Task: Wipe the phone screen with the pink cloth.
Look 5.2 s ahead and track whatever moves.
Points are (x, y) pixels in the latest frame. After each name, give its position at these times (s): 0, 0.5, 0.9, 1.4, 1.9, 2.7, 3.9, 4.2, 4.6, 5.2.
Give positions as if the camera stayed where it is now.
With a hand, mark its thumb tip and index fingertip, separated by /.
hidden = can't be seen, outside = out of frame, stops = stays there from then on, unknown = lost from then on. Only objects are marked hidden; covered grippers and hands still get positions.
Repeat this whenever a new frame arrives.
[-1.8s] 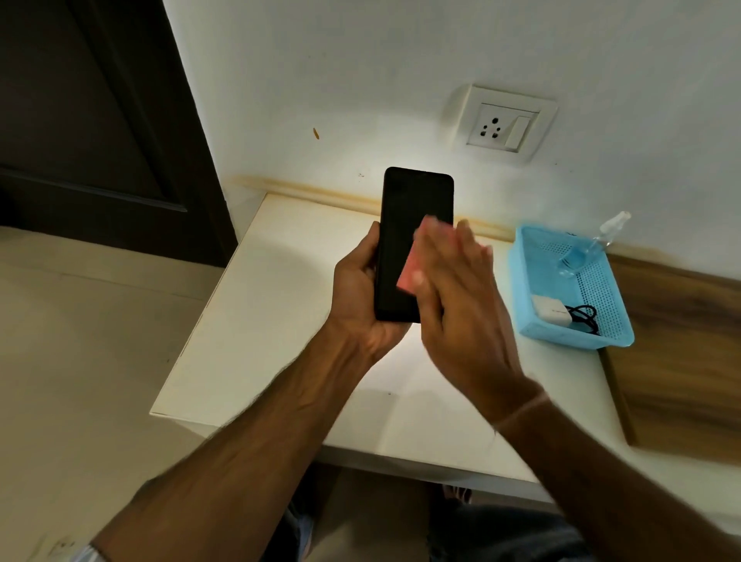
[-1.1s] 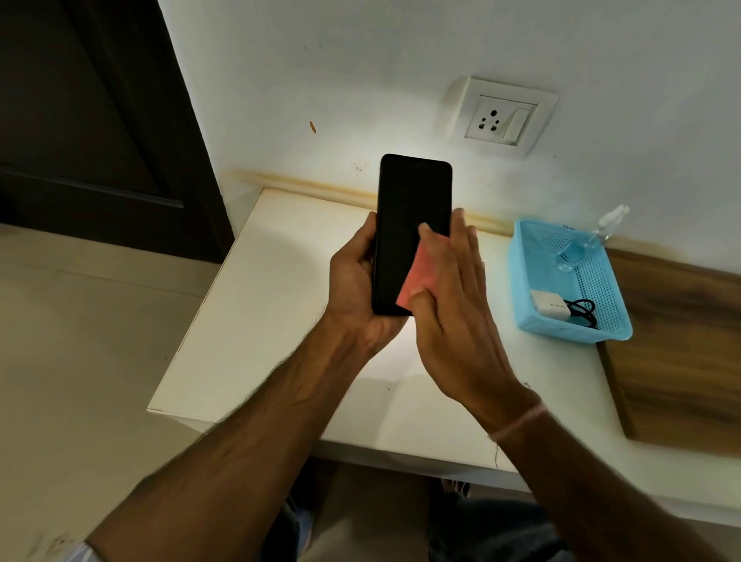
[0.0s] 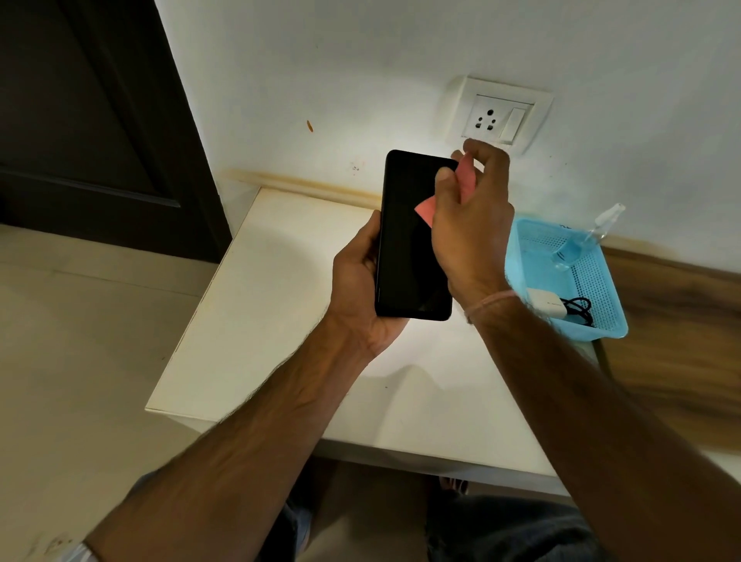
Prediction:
black smartphone: (417, 235) (413, 232) (415, 237) (400, 226) (402, 227) (396, 223) (394, 225) (394, 226) (405, 230) (402, 229)
pink cloth: (449, 192) (401, 232) (418, 255) (391, 239) (408, 248) (396, 238) (427, 285) (384, 289) (416, 217) (427, 195)
left hand: (385, 221)/(422, 216) (382, 219)/(422, 213) (388, 225)/(431, 223) (369, 216)/(415, 214) (376, 216)/(422, 214) (364, 213)/(413, 218) (364, 206)/(409, 207) (362, 211)/(420, 225) (375, 213)/(415, 208) (374, 210)/(413, 205)
right hand: (445, 171)/(469, 144) (399, 228)/(421, 174) (422, 251)/(437, 196) (375, 278)/(396, 220) (390, 270)/(410, 216) (358, 284)/(369, 225) (444, 325)/(419, 270) (396, 342)/(368, 284) (416, 252)/(393, 189) (430, 224)/(410, 165)

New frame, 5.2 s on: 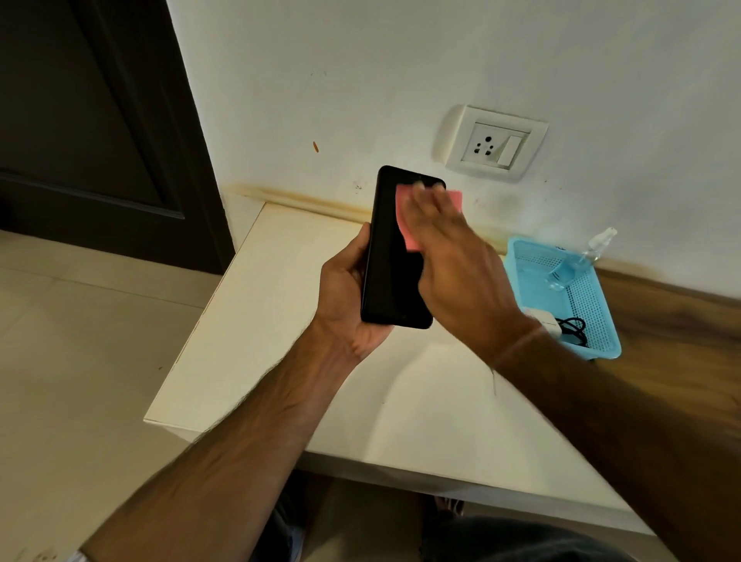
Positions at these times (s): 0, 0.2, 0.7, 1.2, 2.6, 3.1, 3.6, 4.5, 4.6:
pink cloth: (426, 217) (401, 189) (421, 201) (397, 292) (423, 313) (408, 330) (389, 321) (385, 307) (384, 326)
left hand: (375, 230)/(412, 226) (370, 233)/(406, 224) (378, 232)/(412, 229) (370, 228)/(412, 236) (369, 231)/(411, 235) (375, 235)/(417, 242) (369, 233)/(416, 242) (374, 237)/(427, 251) (369, 235)/(423, 250)
right hand: (428, 244)/(410, 189) (397, 231)/(379, 173) (421, 233)/(407, 178) (416, 315)/(391, 269) (454, 329)/(415, 289) (434, 351)/(399, 314) (413, 354)/(380, 309) (381, 344)/(369, 286) (373, 373)/(369, 314)

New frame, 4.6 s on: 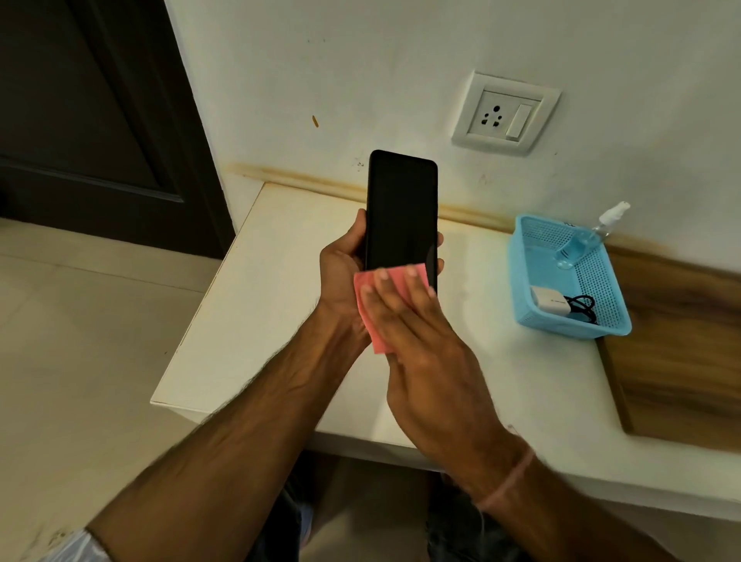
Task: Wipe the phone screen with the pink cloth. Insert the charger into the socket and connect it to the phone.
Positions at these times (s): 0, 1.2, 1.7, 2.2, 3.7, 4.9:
black smartphone: (402, 227) (403, 229) (403, 235) (407, 237) (415, 271) (430, 280)
pink cloth: (391, 305) (396, 269) (403, 308) (413, 314) (458, 280) (576, 236)
left hand: (374, 211)/(430, 227) (375, 212)/(424, 228) (375, 215)/(421, 227) (377, 218)/(423, 227) (382, 256)/(392, 260) (387, 265)/(395, 277)
right hand: (380, 351)/(375, 293) (387, 309)/(383, 252) (385, 345)/(390, 292) (406, 359)/(402, 303) (428, 272)/(447, 264) (570, 226)/(570, 221)

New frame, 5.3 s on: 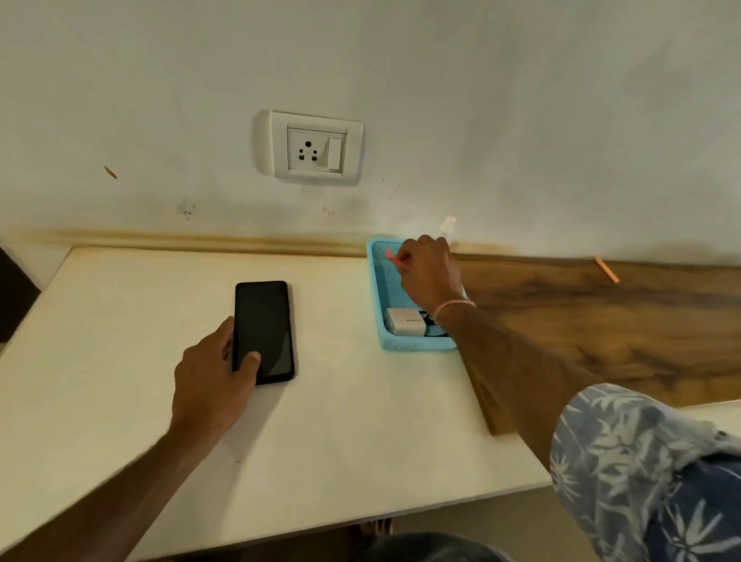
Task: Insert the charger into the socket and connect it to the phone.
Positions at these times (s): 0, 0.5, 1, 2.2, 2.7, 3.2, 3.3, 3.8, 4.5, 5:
pink cloth: (395, 258) (384, 274) (387, 278) (394, 284) stops
white charger adapter: (405, 322) (405, 322) (405, 322) (415, 294) (416, 232) (334, 172) (331, 176) (309, 180) (311, 170) (309, 161)
black charging cable: (433, 326) (433, 326) (433, 326) (423, 327) (435, 299) (375, 298) (365, 296) (320, 293) stops
left hand: (253, 353)/(244, 334) (259, 354)/(233, 322) (259, 353)/(237, 319) (269, 376)/(248, 341) (324, 321)/(310, 299) (340, 171)/(329, 185) (333, 182)/(320, 191) (311, 179)/(300, 184) (303, 181)/(291, 177) (299, 162)/(292, 166)
right hand: (398, 261)/(402, 263) (390, 284)/(381, 276) (387, 291)/(385, 294) (414, 315)/(411, 277) (412, 256)/(412, 211) (322, 192)/(353, 166) (310, 196)/(350, 172) (304, 190)/(326, 181) (310, 180)/(325, 174) (309, 167)/(316, 169)

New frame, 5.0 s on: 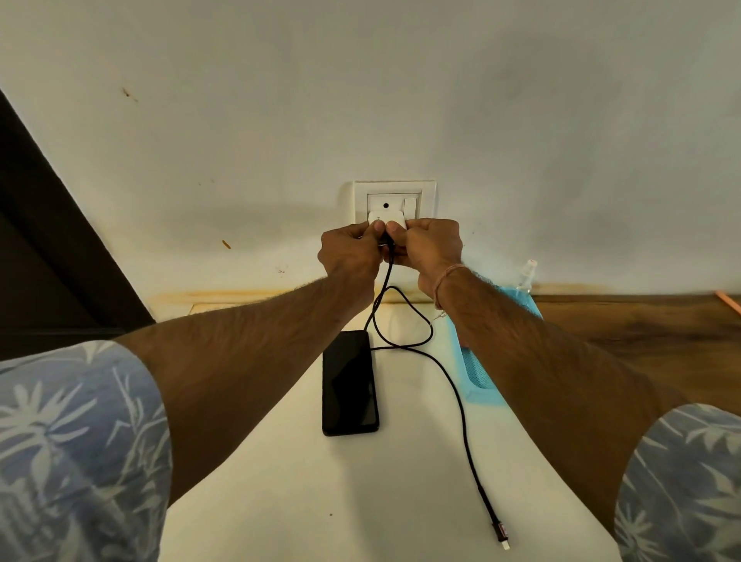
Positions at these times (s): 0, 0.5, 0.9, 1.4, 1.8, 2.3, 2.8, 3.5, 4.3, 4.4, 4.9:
black smartphone: (350, 382) (350, 382) (349, 384) (341, 391) (322, 412) (320, 394) (309, 400) (314, 400) (319, 405) stops
black charging cable: (405, 345) (414, 351) (417, 353) (410, 354) (402, 353) (399, 358) (387, 359) (379, 360) (379, 363) stops
left hand: (378, 223)/(372, 227) (353, 262)/(343, 270) (314, 406)/(371, 374) (326, 416)/(377, 381) (325, 450)/(358, 387) (329, 433)/(336, 357) (335, 433)/(312, 358) (340, 428)/(317, 355) (349, 436)/(330, 360) stops
right hand: (388, 227)/(393, 228) (413, 275)/(421, 260) (513, 476)/(467, 472) (438, 482)/(436, 479) (402, 424)/(392, 418) (383, 388)/(382, 392) (360, 395)/(357, 388) (356, 394)/(349, 394) (361, 398)/(362, 418) (361, 400)/(365, 423) (361, 399)/(370, 429)

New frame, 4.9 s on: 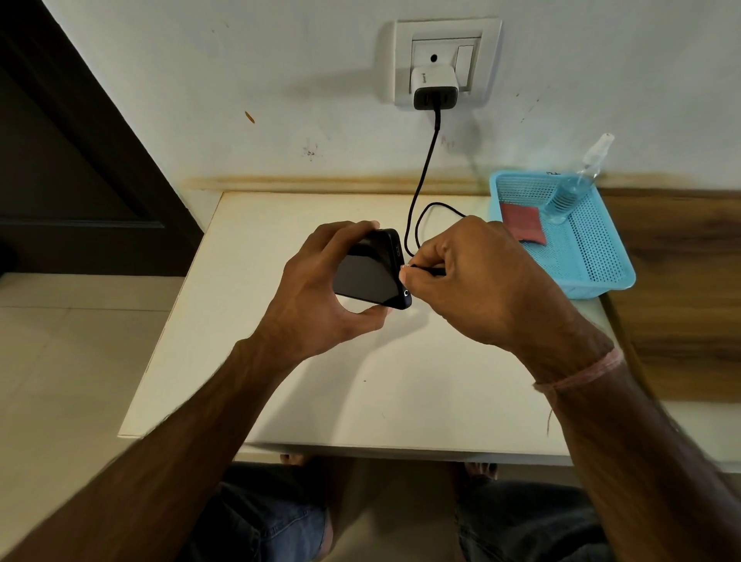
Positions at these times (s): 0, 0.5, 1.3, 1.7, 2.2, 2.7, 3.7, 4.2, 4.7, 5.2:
black smartphone: (361, 269) (362, 269) (356, 281) (340, 289) (333, 263) (318, 233) (302, 221) (299, 226) (282, 212) (292, 211)
black charging cable: (420, 233) (422, 231) (437, 238) (437, 238) (438, 244) (433, 240) (417, 242) (419, 236) (425, 203) (432, 185)
left hand: (386, 307)/(370, 227) (378, 310)/(370, 232) (367, 320)/(380, 246) (353, 334)/(373, 263) (319, 291)/(288, 190) (268, 220)/(340, 210) (255, 210)/(335, 202) (250, 217)/(314, 200) (251, 230)/(262, 208) (261, 235)/(249, 216)
right hand: (403, 266)/(412, 294) (406, 270)/(401, 274) (379, 325)/(399, 250) (366, 332)/(385, 265) (356, 309)/(390, 249) (329, 296)/(386, 242) (360, 296)/(359, 296) (320, 294)/(366, 239) (313, 258)/(324, 222) (329, 240)/(329, 197)

